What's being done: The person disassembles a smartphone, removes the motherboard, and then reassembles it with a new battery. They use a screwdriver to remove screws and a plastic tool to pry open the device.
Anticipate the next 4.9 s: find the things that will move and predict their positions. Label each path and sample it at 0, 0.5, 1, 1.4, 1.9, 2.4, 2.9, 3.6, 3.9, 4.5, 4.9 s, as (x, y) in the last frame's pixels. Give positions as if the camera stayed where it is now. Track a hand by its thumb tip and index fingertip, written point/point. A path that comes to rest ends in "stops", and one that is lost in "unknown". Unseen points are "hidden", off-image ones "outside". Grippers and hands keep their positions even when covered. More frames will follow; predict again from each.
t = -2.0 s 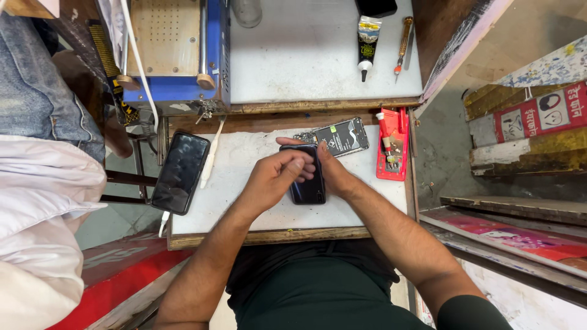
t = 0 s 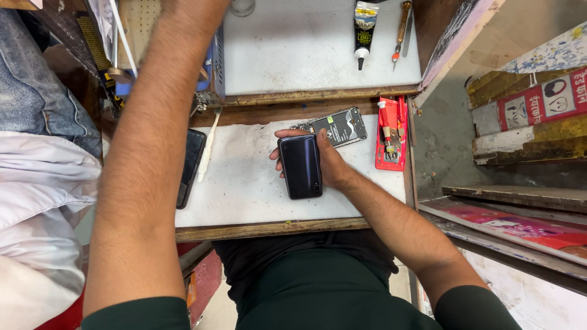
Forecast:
small black pry card: hidden hidden (230, 29) (256, 154) (269, 157) (267, 163) (267, 160) (267, 156) (267, 155) (269, 149) (275, 143)
right hand: (325, 128)/(276, 134) (320, 132)/(274, 136) (324, 126)/(276, 136) (329, 125)/(284, 138) (331, 132)/(286, 143) (331, 133)/(287, 142) (329, 135)/(289, 140) (330, 135)/(290, 139) (328, 135)/(286, 141) (326, 132)/(285, 140) (320, 129)/(284, 146)

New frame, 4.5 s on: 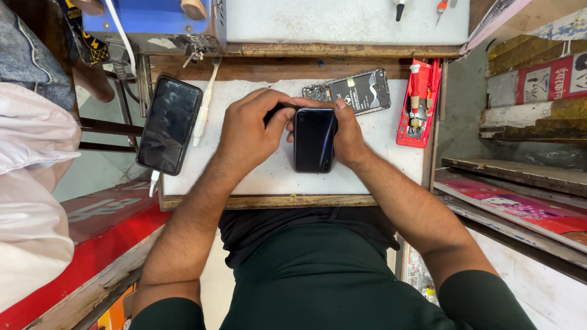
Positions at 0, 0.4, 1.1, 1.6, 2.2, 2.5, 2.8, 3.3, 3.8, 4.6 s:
dark blue glossy smartphone: (314, 140) (313, 144) (316, 143) (312, 131) (308, 119) (296, 108) (267, 66) outside outside outside
small black pry card: (276, 113) (283, 106) (268, 106) (263, 104) (287, 135) (266, 133) (246, 86) (212, 2) outside outside
left hand: (291, 110)/(291, 104) (292, 107)/(291, 103) (278, 108)/(278, 106) (268, 105)/(262, 97) (298, 137)/(298, 128) (283, 122)/(283, 112) outside outside outside outside
right hand: (342, 97)/(293, 102) (335, 92)/(290, 108) (342, 89)/(293, 100) (344, 88)/(304, 89) (316, 106)/(302, 92) (322, 98)/(301, 90) (323, 96)/(301, 86) (317, 100)/(295, 95) (319, 106)/(298, 97) (308, 111)/(290, 107)

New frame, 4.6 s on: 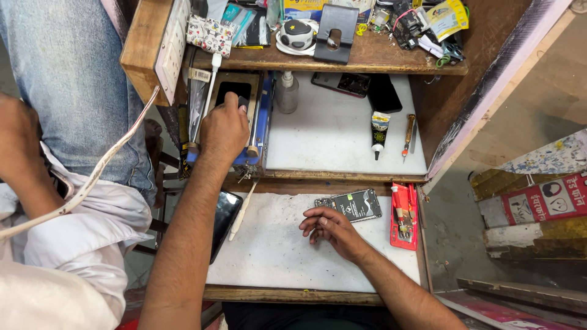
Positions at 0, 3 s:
green plastic sheet: (236, 20) (320, 48)
left hand: (244, 108)/(235, 105) (254, 111)/(247, 111)
right hand: (319, 218)/(305, 215) (334, 42)/(335, 48)

